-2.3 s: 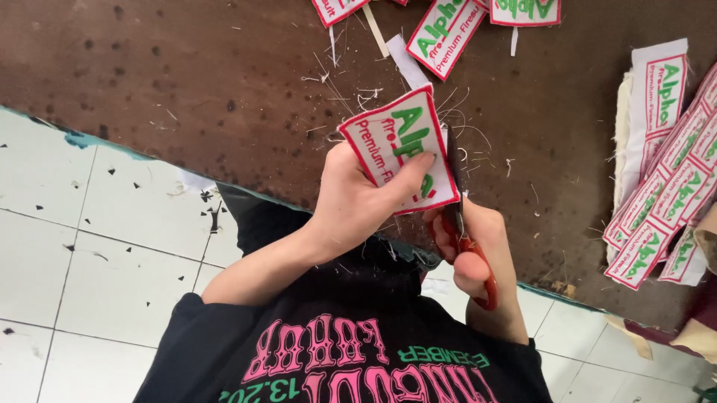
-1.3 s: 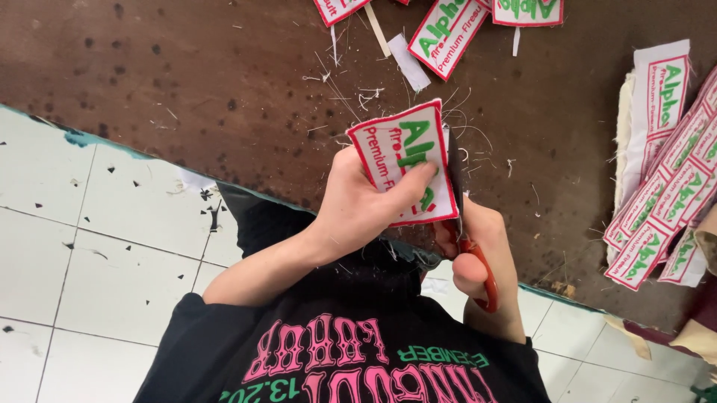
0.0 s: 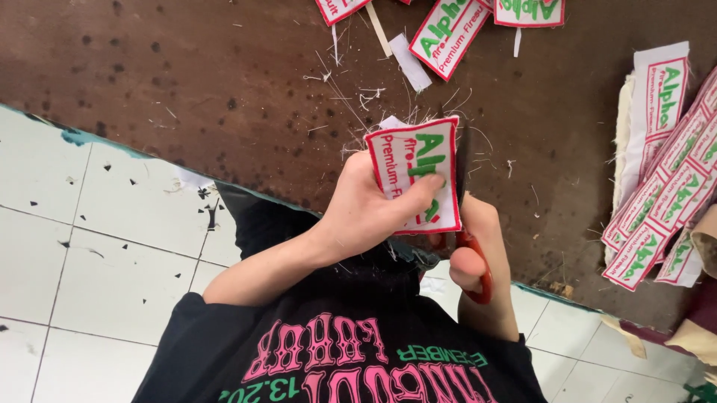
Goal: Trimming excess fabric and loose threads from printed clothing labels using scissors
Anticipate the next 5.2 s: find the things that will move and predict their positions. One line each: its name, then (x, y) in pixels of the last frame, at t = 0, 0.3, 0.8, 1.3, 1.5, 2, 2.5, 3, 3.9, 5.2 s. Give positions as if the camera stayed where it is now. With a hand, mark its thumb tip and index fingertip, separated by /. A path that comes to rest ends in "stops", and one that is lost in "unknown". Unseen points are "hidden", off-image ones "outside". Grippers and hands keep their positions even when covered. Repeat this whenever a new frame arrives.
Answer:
red-handled scissors: (463, 227) (463, 218) (473, 223) (489, 249) (482, 253) (477, 243) (487, 224) (489, 220) (528, 248) (566, 283)
single Alpha clothing label: (417, 177) (420, 170) (409, 164) (382, 192) (386, 200) (392, 204) (417, 205) (406, 225) hidden outside
strip of Alpha clothing labels: (664, 168) (664, 168) (664, 168) (664, 168) (664, 168) (664, 168) (664, 168) (664, 168) (664, 168) outside
left hand: (433, 187)/(437, 170) (433, 182)/(436, 162) (430, 135)/(444, 131) (445, 173)/(392, 189) (448, 183)/(392, 194) (449, 181)/(402, 197) (451, 189)/(441, 197) (419, 94)/(387, 123) unknown
right hand: (471, 282)/(431, 242) (471, 258)/(442, 245) (494, 256)/(434, 235) (530, 295)/(444, 245) (518, 293)/(441, 249) (507, 273)/(446, 253) (468, 231)/(457, 253) (460, 217)/(446, 214) (543, 259)/(485, 248) (560, 278)/(548, 289)

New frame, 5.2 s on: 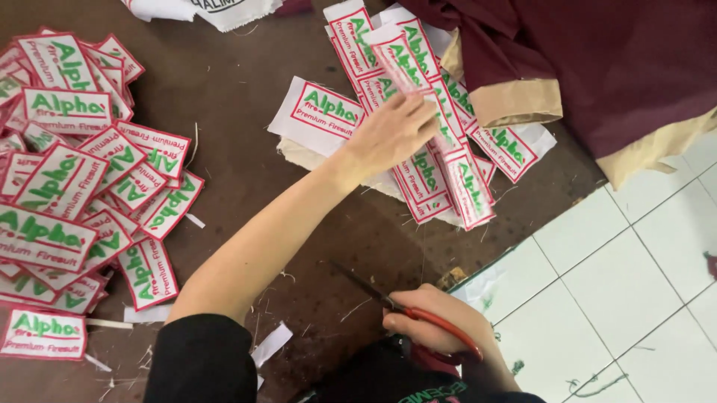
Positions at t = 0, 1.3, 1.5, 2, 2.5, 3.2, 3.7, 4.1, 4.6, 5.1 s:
red-handled scissors: (401, 310) (366, 366) (349, 378) (334, 366) (316, 391) outside outside outside outside outside
strip of Alpha clothing labels: (414, 95) (231, 383) (192, 375) (206, 394) (176, 382) (177, 376) (176, 378) (167, 383) (173, 389) (166, 398)
left hand: (422, 128)/(433, 121) (221, 376)/(229, 373) (184, 382)/(197, 363) (223, 380)/(228, 353) (194, 389)/(201, 368) (200, 374)/(199, 386) (198, 375)/(200, 383) (197, 377)/(193, 392) (208, 382)/(203, 398) (201, 385)/(200, 397)
right hand: (384, 319)/(397, 326) (373, 389)/(352, 372) (360, 397)/(336, 382) (338, 375)/(331, 366) outside/(312, 378) outside outside outside outside outside

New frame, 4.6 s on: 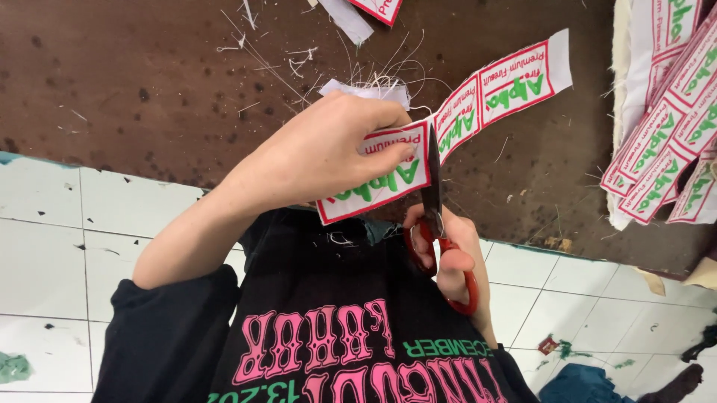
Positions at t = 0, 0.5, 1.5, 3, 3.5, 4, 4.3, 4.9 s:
red-handled scissors: (436, 224) (435, 226) (425, 226) (442, 219) (506, 199) (433, 220) (435, 219) (458, 227)
strip of Alpha clothing labels: (448, 128) (447, 128) (483, 107) (468, 106) stops
single Alpha clothing label: hidden hidden (363, 192) (397, 143) (412, 217) (377, 66) (377, 122) (352, 109)
left hand: (407, 147)/(382, 156) (406, 144)/(386, 152) (405, 159)/(371, 180) (383, 126)/(361, 118) (388, 208)/(385, 199) (387, 119)/(387, 100) (417, 177)/(415, 165) (415, 152)/(403, 182)
right hand: (469, 261)/(406, 232) (455, 253)/(408, 235) (451, 267)/(395, 231) (437, 237)/(406, 227) (494, 200)/(461, 201) (470, 260)/(392, 209) (456, 249)/(399, 218) (480, 277)/(416, 195)

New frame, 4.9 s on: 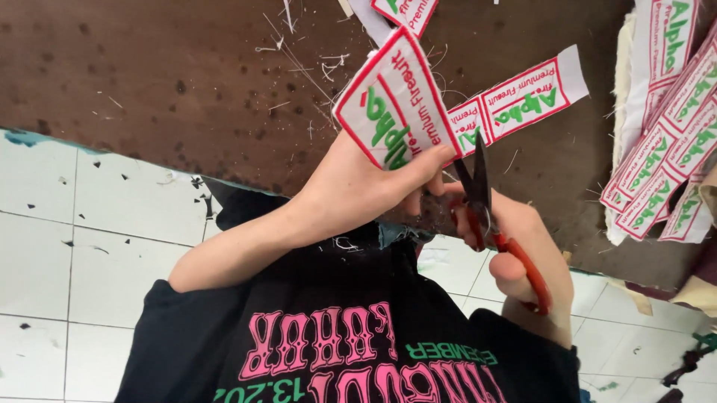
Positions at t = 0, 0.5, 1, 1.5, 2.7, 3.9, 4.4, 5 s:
red-handled scissors: (486, 224) (493, 215) (491, 214) (483, 212) (473, 208) (474, 215) (472, 211) (468, 211)
single Alpha clothing label: (398, 106) (405, 103) (403, 102) (407, 121) (413, 147) (421, 165) (422, 171) (418, 174)
left hand: (455, 149)/(439, 178) (460, 147)/(445, 165) (460, 148)/(445, 167) (458, 168)/(454, 178) (445, 160)/(445, 154) (439, 131)/(418, 145) (439, 140)/(413, 154) (435, 145)/(404, 158)
right hand: (516, 265)/(439, 195) (522, 259)/(454, 206) (517, 255)/(462, 206) (502, 255)/(459, 210) (486, 251)/(438, 195) (484, 260)/(436, 207) (474, 249)/(429, 179) (486, 260)/(417, 176)

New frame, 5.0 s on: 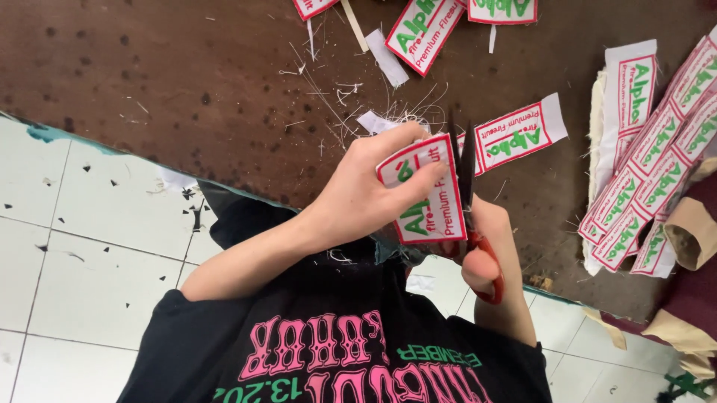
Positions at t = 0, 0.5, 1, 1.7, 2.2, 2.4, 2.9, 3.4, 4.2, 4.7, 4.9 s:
red-handled scissors: (468, 226) (462, 231) (462, 234) (463, 236) (464, 239) (464, 227) (461, 236) (461, 240) (462, 244) (472, 244) (487, 259)
single Alpha clothing label: (426, 190) (420, 193) (418, 188) (417, 189) (420, 189) (419, 190) (417, 193) (418, 191) (412, 181) (413, 158) (451, 71)
left hand: (442, 165)/(414, 175) (437, 166)/(405, 177) (433, 160)/(407, 171) (436, 161)/(404, 174) (437, 161)/(410, 174) (435, 163)/(409, 174) (435, 165)/(406, 178) (434, 163)/(406, 174) (427, 156)/(413, 165) (435, 129)/(414, 131) (457, 41)/(450, 2)
right hand: (487, 266)/(420, 194) (464, 262)/(420, 199) (466, 270)/(416, 208) (466, 270)/(421, 208) (473, 273)/(421, 217) (473, 263)/(425, 202) (459, 264)/(419, 197) (466, 270)/(412, 202) (470, 279)/(426, 233) (528, 285)/(429, 230) (547, 302)/(447, 234)

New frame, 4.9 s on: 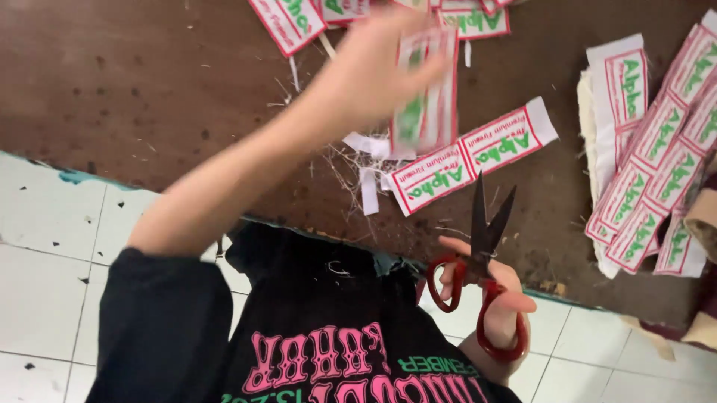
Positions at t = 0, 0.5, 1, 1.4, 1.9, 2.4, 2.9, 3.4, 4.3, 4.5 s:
red-handled scissors: (478, 266) (474, 276) (484, 275) (482, 271) (465, 256) (462, 250) (458, 248) (452, 244) stops
strip of Alpha clothing labels: (468, 158) (476, 156) (526, 163) (469, 169) (452, 175) (450, 175) (448, 174) (443, 179) (441, 187) (441, 188)
left hand: (426, 62)/(415, 28) (458, 177)/(441, 141) (470, 169)/(470, 159) (451, 177)/(455, 169) (437, 181)/(424, 181) (435, 181)/(419, 180) (433, 183)/(421, 182) (430, 188)/(412, 184) (427, 195)/(416, 188) (425, 197)/(411, 190)
right hand: (535, 307)/(442, 245) (505, 296)/(438, 266) (523, 296)/(445, 271) (521, 301)/(443, 262) (498, 288)/(431, 266) (496, 280)/(429, 263) (491, 277)/(429, 264) (485, 277)/(424, 260) (484, 283)/(422, 259) (491, 286)/(418, 256)

